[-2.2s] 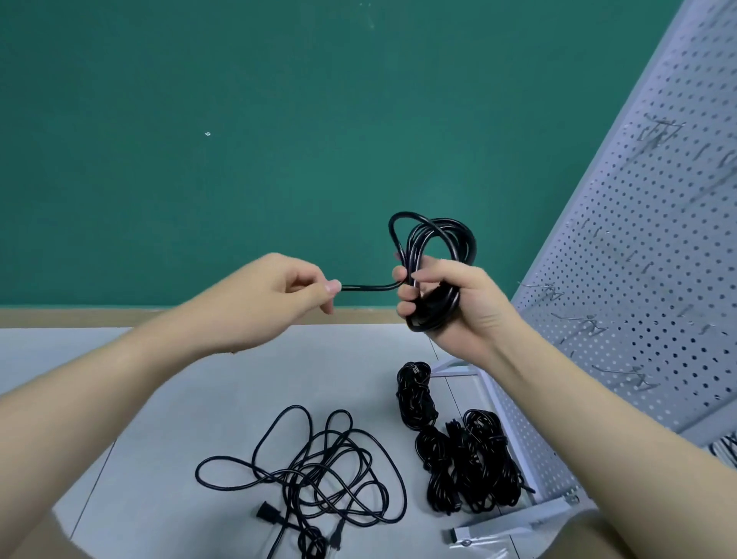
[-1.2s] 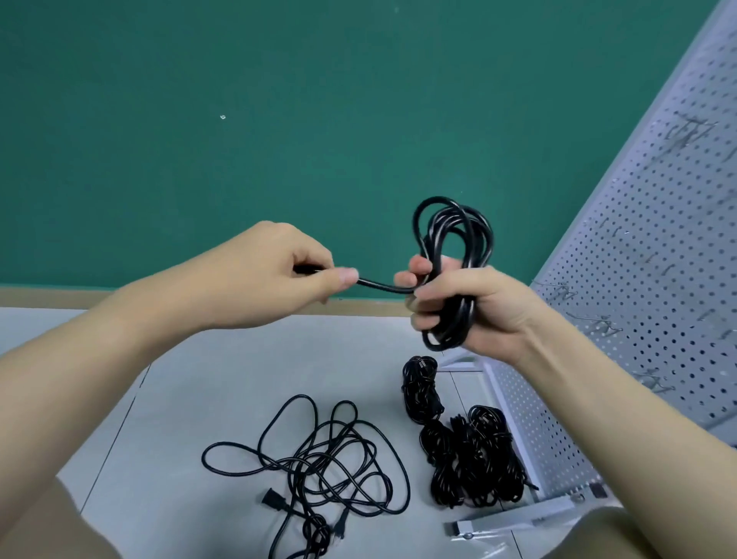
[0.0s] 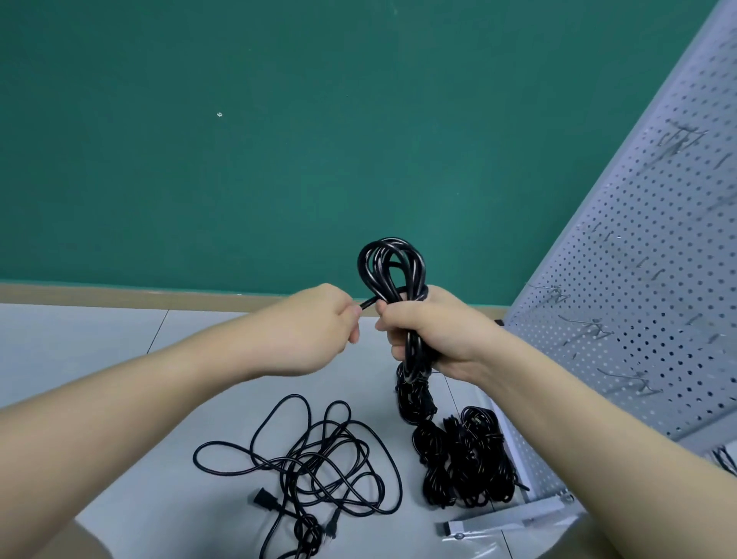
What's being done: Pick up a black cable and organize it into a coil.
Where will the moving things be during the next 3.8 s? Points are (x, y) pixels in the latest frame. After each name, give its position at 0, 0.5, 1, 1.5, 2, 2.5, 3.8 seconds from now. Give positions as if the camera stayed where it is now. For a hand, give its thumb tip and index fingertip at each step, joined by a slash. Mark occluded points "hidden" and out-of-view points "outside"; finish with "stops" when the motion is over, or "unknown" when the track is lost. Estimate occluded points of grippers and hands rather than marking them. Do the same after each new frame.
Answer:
black power cable: (409, 294) (402, 289) (419, 266) (411, 264) (391, 275) (385, 278) (402, 275)
left hand: (358, 304)/(350, 341) (398, 320)/(391, 323) (372, 261)/(374, 291) (398, 260)/(367, 318) (394, 256)/(360, 313) (383, 260)/(362, 309) (379, 239)/(369, 262)
right hand: (375, 325)/(396, 315) (369, 310)/(378, 290) (379, 288)/(384, 261) (381, 296)/(393, 257) (372, 292)/(391, 268) (367, 294)/(401, 283) (417, 250)/(422, 240)

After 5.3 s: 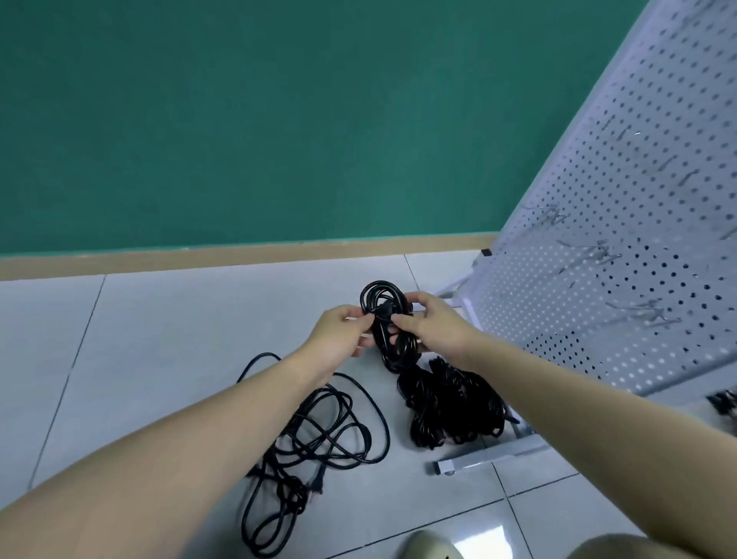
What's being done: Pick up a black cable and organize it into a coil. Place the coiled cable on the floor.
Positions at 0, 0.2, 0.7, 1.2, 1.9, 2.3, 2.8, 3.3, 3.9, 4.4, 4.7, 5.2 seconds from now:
black power cable: (389, 320) (375, 334) (360, 346) (357, 347) (364, 350) stops
black power cable: (311, 444) (311, 444) (311, 444) (306, 420) (291, 430) (275, 424) hidden hidden hidden hidden outside outside
left hand: (370, 316)/(371, 319) (357, 332)/(360, 330) (343, 353)/(354, 345) (322, 348)/(330, 348) (291, 418)/(289, 415) (278, 371)/(271, 372) (197, 183)/(185, 207) (334, 395)/(329, 316) (279, 161)/(251, 223) (225, 209)/(272, 182) (326, 292)/(322, 313) (185, 120)/(202, 161)
right hand: (395, 318)/(398, 303) (381, 334)/(380, 322) (370, 343)/(366, 331) (373, 349)/(370, 341) (330, 432)/(331, 438) (324, 382)/(328, 403) (313, 223)/(322, 272) (264, 140)/(264, 202) (300, 237)/(265, 259) (292, 158)/(304, 204) (303, 77)/(299, 123) (230, 273)/(229, 279)

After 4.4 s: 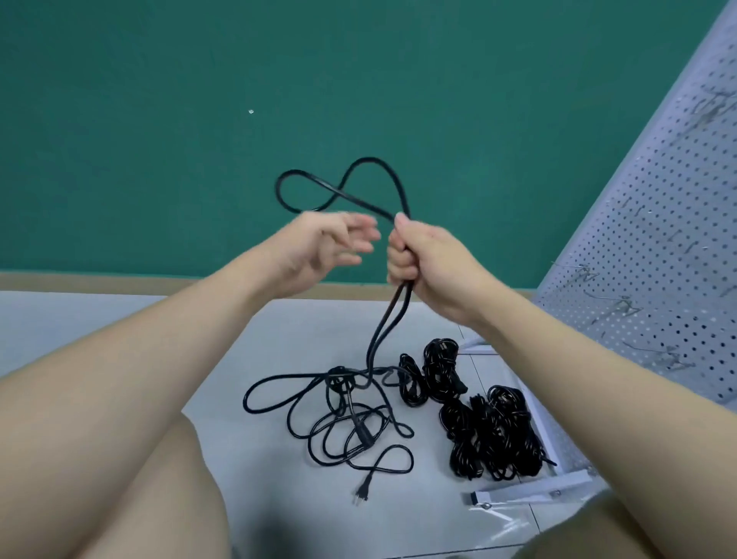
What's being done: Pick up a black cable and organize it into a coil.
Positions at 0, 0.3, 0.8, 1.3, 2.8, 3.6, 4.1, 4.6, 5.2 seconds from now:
black power cable: (373, 357) (376, 344) (334, 329) (349, 345) (346, 243) (391, 225) (398, 240) (404, 238) (399, 243)
left hand: (355, 246)/(376, 232) (402, 307)/(398, 321) (337, 196)/(344, 219) (389, 304)/(381, 302) (348, 223)/(364, 237) (378, 219)/(379, 229) (400, 250)/(403, 257) (397, 231)/(397, 252) (407, 227)/(390, 242)
right hand: (396, 219)/(402, 246) (408, 177)/(406, 201) (345, 286)/(342, 291) (378, 263)/(371, 288) (358, 303)/(372, 245) (399, 250)/(398, 241) (403, 256)/(390, 250) (428, 209)/(401, 248) (439, 182)/(401, 235)

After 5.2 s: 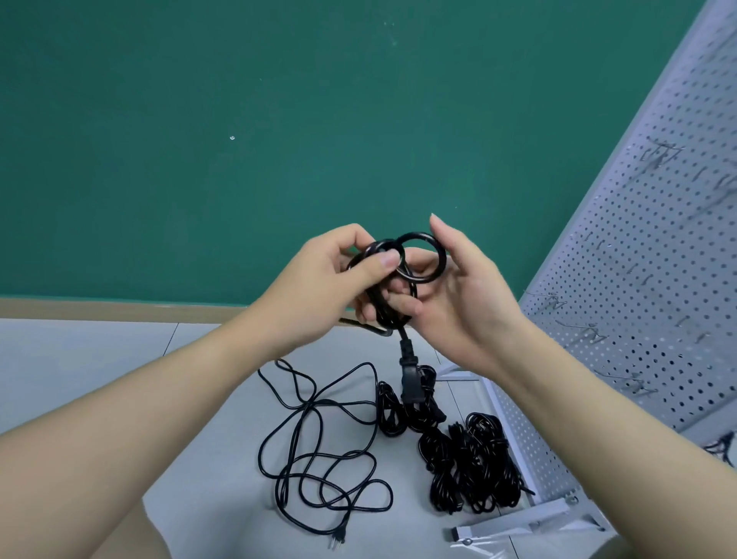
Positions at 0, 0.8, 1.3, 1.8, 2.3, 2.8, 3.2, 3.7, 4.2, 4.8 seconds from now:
black power cable: (394, 282) (381, 282) (375, 287) (382, 271) (364, 278) (345, 291) (353, 345) (366, 287) (374, 247) (319, 287)
left hand: (393, 260)/(376, 274) (410, 295)/(363, 280) (394, 252)/(342, 283) (371, 234)/(350, 269) (332, 242)/(325, 246) (303, 224)/(312, 226) (327, 219)/(352, 227) (285, 203)/(304, 219) (353, 244)/(323, 283) (256, 254)/(241, 295)
right hand: (424, 218)/(388, 269) (388, 241)/(407, 274) (399, 256)/(397, 270) (412, 260)/(430, 285) (452, 262)/(440, 275) (386, 294)/(380, 290) (368, 305)/(360, 306) (409, 265)/(397, 268) (448, 250)/(455, 260) (421, 287)/(452, 298)

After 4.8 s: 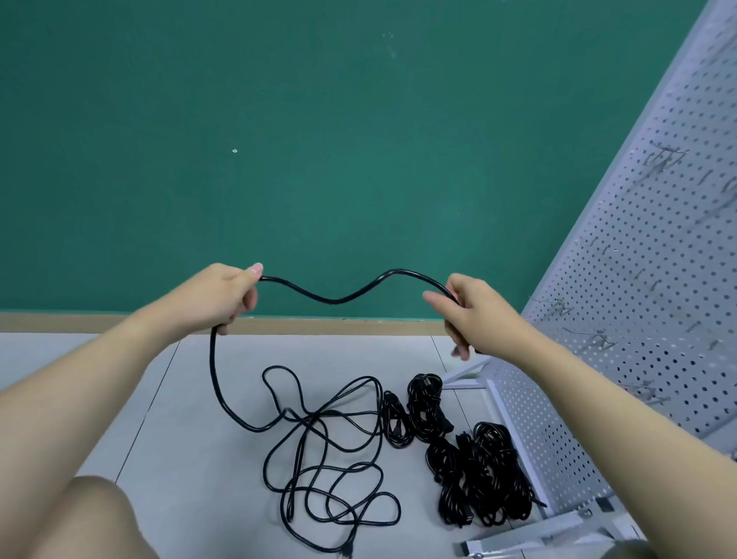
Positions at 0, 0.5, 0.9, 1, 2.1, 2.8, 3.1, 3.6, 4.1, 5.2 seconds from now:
black power cable: (322, 300) (373, 297) (376, 304) (377, 295) (368, 285) (395, 277) (372, 212) (384, 279) (374, 293) (384, 334)
left hand: (259, 267)/(244, 309) (356, 290)/(344, 322) (363, 292)/(346, 334) (363, 288)/(348, 329) (353, 271)/(331, 296) (368, 305)/(358, 344) (359, 236)/(358, 266) (395, 299)/(390, 337) (339, 306)/(316, 332) (423, 281)/(398, 271)
right hand: (426, 297)/(457, 308) (407, 312)/(413, 330) (417, 310)/(434, 312) (423, 298)/(435, 299) (376, 301)/(390, 331) (541, 212)/(533, 243) (452, 251)/(434, 256) (381, 273)/(379, 293) (468, 244)/(473, 249) (388, 288)/(372, 342)

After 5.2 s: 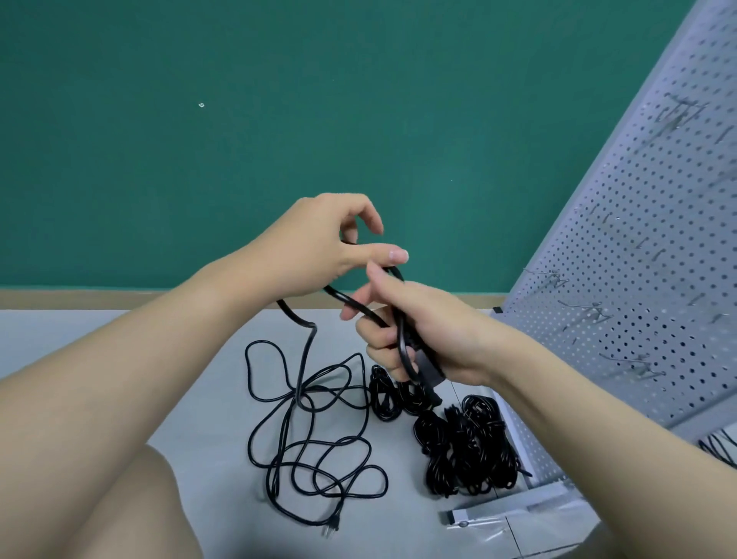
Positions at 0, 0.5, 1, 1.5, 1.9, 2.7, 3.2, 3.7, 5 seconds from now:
black power cable: (363, 311) (346, 325) (324, 317) (316, 349) (341, 285) (354, 245) (357, 245) (406, 280) (364, 303)
left hand: (408, 250)/(380, 239) (388, 246)/(301, 256) (330, 212)/(311, 246) (333, 208)/(310, 254) (294, 199)/(306, 234) (319, 243)/(344, 246) (351, 250)/(343, 300) (377, 319)/(379, 359) (368, 258)/(326, 274)
right hand: (366, 259)/(349, 320) (361, 326)/(335, 325) (391, 275)/(369, 276) (328, 339)/(293, 337) (331, 299)/(341, 319) (353, 262)/(330, 248) (347, 260)/(334, 260) (395, 239)/(388, 244) (331, 346)/(314, 355)

